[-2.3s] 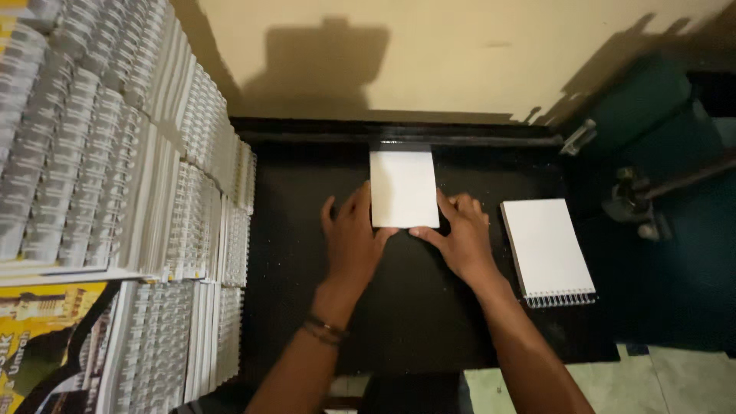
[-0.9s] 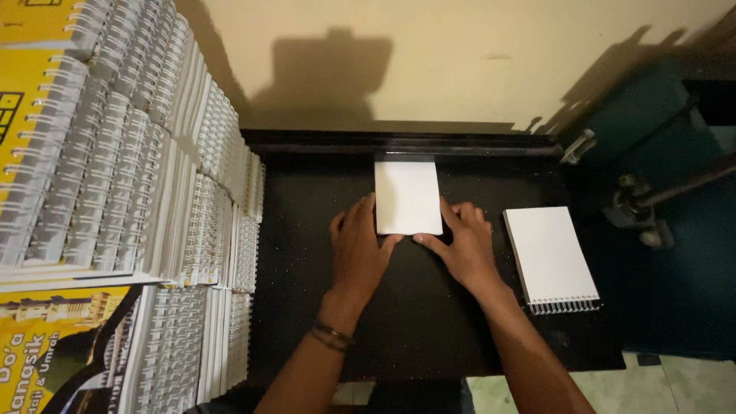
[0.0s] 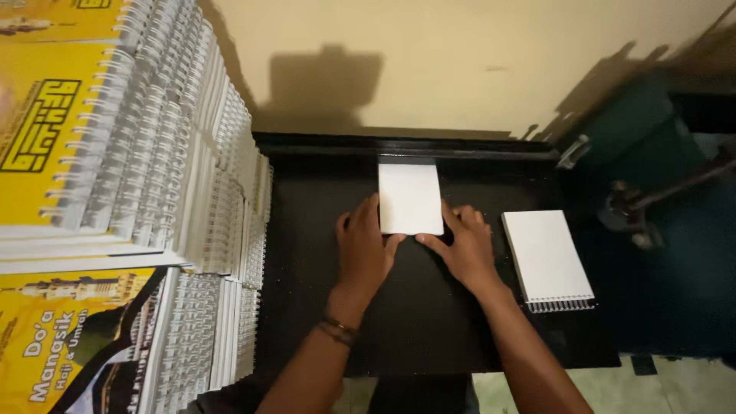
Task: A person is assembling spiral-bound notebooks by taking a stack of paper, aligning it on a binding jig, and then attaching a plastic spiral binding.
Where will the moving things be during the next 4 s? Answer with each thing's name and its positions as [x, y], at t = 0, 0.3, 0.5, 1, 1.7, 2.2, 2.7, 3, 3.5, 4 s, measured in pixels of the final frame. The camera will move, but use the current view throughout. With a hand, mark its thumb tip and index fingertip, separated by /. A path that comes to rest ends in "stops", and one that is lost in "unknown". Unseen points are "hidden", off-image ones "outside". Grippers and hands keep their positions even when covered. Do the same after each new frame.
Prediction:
spiral notebook with yellow cover: [409, 197] [409, 197] [410, 196] [411, 266] [425, 288] [402, 292] [375, 285] [408, 290] [416, 295] [421, 293]
left hand: [403, 241]/[377, 201] [403, 240]/[376, 203] [403, 241]/[377, 202] [405, 256]/[378, 234] [415, 335]/[369, 278] [386, 328]/[380, 296] [366, 321]/[359, 294] [372, 324]/[361, 279] [385, 315]/[379, 302] [381, 318]/[380, 298]
right hand: [422, 243]/[441, 205] [420, 244]/[441, 208] [423, 242]/[441, 206] [431, 259]/[439, 245] [441, 316]/[433, 301] [405, 341]/[443, 261] [553, 266]/[534, 247] [455, 296]/[454, 270] [447, 307]/[443, 284] [447, 306]/[448, 266]

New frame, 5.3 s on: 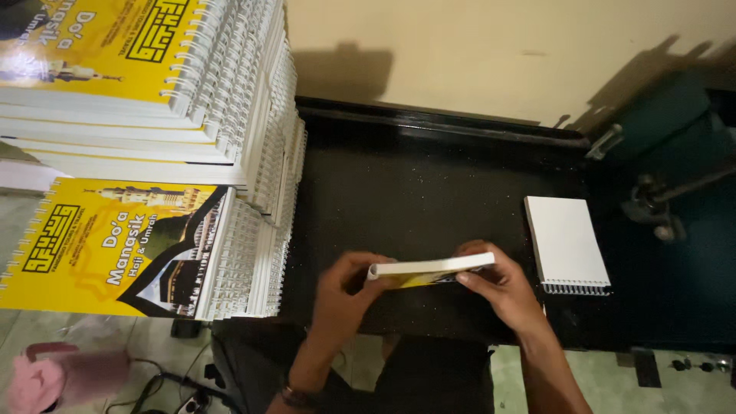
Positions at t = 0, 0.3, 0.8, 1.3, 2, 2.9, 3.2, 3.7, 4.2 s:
spiral notebook with yellow cover: [431, 270] [432, 274] [435, 274] [422, 305] [150, 216] [171, 225] [92, 245] stops
spiral notebook with yellow cover: [566, 244] [566, 244] [566, 244] [566, 244] [566, 244] [566, 244] [566, 244] [563, 253] [578, 259]
left hand: [394, 285]/[388, 270] [385, 285]/[386, 273] [386, 289]/[386, 276] [332, 379]/[319, 325] outside [20, 295]/outside [151, 411]/[169, 410] [391, 379]/[390, 388] [446, 350]/[465, 335]
right hand: [460, 282]/[459, 268] [457, 283]/[457, 269] [457, 284]/[454, 272] [479, 313]/[465, 266] [186, 241]/[190, 213] [173, 336]/[175, 271] [387, 296]/[383, 270] [573, 322]/[573, 303] [607, 306]/[610, 299]

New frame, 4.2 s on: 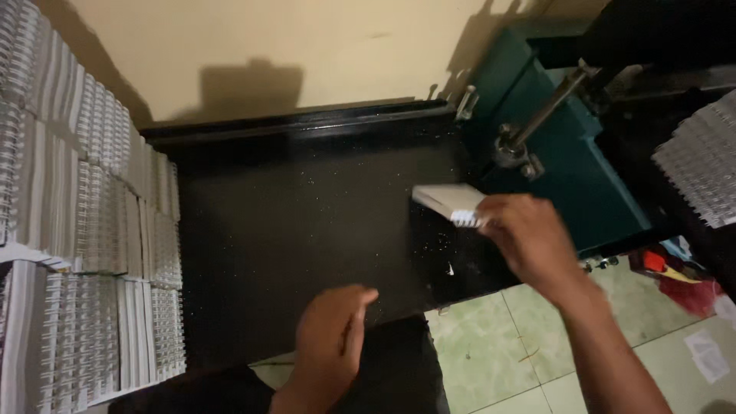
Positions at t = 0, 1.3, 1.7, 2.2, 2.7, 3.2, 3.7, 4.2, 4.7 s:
spiral notebook with yellow cover: [453, 204] [355, 256] [354, 246] [346, 246] [343, 234] [327, 165] stops
left hand: [360, 317]/[376, 299] [357, 262]/[350, 235] [335, 274]/[319, 243] [345, 288]/[306, 262] [347, 289]/[312, 239] [330, 208]/[297, 169] [327, 207]/[308, 174] [326, 206]/[311, 180] [329, 207]/[312, 180]
right hand: [483, 235]/[482, 229] [382, 272]/[365, 234] [365, 202]/[359, 191] [393, 240]/[396, 223] [368, 289]/[378, 232] [348, 209]/[360, 167] stops

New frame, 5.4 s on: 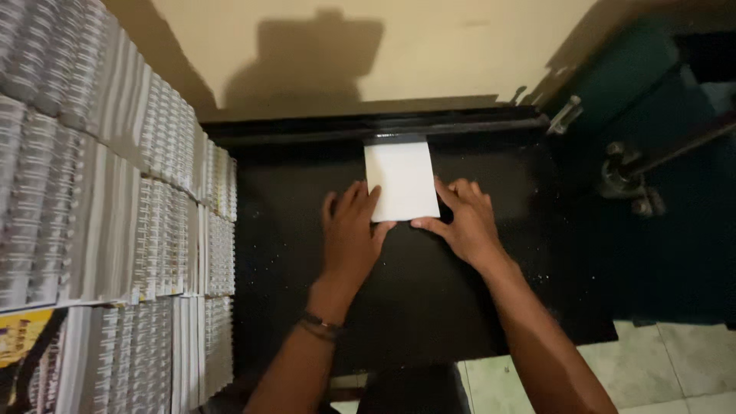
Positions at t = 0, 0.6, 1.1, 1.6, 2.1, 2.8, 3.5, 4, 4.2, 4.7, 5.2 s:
spiral notebook with yellow cover: [401, 178] [400, 178] [390, 249] [410, 296] [400, 264] [383, 286] [351, 269] [389, 295] [389, 302] [393, 306] [386, 298]
left hand: [393, 228]/[378, 194] [393, 228]/[377, 194] [373, 246]/[352, 230] [372, 310]/[377, 297] [431, 354]/[398, 294] [376, 333]/[369, 303] [332, 315]/[318, 282] [354, 328]/[333, 286] [357, 330]/[343, 311] [353, 332]/[354, 312] [352, 374]/[310, 320]
right hand: [417, 228]/[435, 185] [415, 228]/[433, 183] [415, 248]/[422, 230] [441, 301]/[442, 271] [420, 295]/[414, 300] [408, 311]/[431, 246] [452, 282]/[450, 257] [420, 312]/[420, 284] [406, 317]/[409, 287] [413, 327]/[419, 255] [465, 300]/[461, 275]

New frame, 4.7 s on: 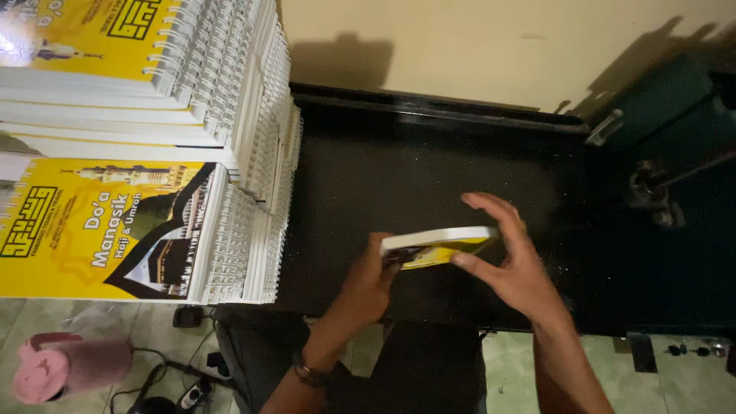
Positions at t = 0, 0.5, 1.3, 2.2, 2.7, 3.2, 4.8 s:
spiral notebook with yellow cover: [438, 247] [442, 227] [245, 236] [292, 176] [100, 220] [70, 229] [60, 226]
left hand: [394, 271]/[399, 253] [402, 286]/[366, 245] outside [37, 303]/outside [26, 296]/outside outside outside
right hand: [456, 262]/[472, 201] [511, 234]/[511, 212] [326, 262]/[316, 187] [393, 223]/[391, 182] [197, 272]/[187, 224] [159, 319]/[165, 234] [126, 366]/[187, 241]

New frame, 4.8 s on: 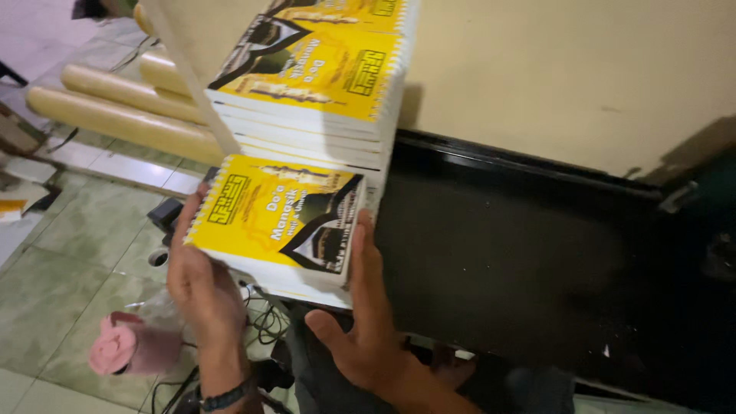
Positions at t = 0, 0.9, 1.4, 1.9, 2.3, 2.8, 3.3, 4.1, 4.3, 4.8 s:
spiral notebook with yellow cover: [277, 214] [309, 196] [309, 196] hidden hidden hidden hidden hidden hidden hidden
left hand: [193, 255]/[194, 206] [332, 370]/[335, 368] [464, 373]/[468, 351] outside outside unknown
right hand: [315, 321]/[362, 237] [506, 334]/[512, 300] [542, 329]/[539, 302] outside unknown

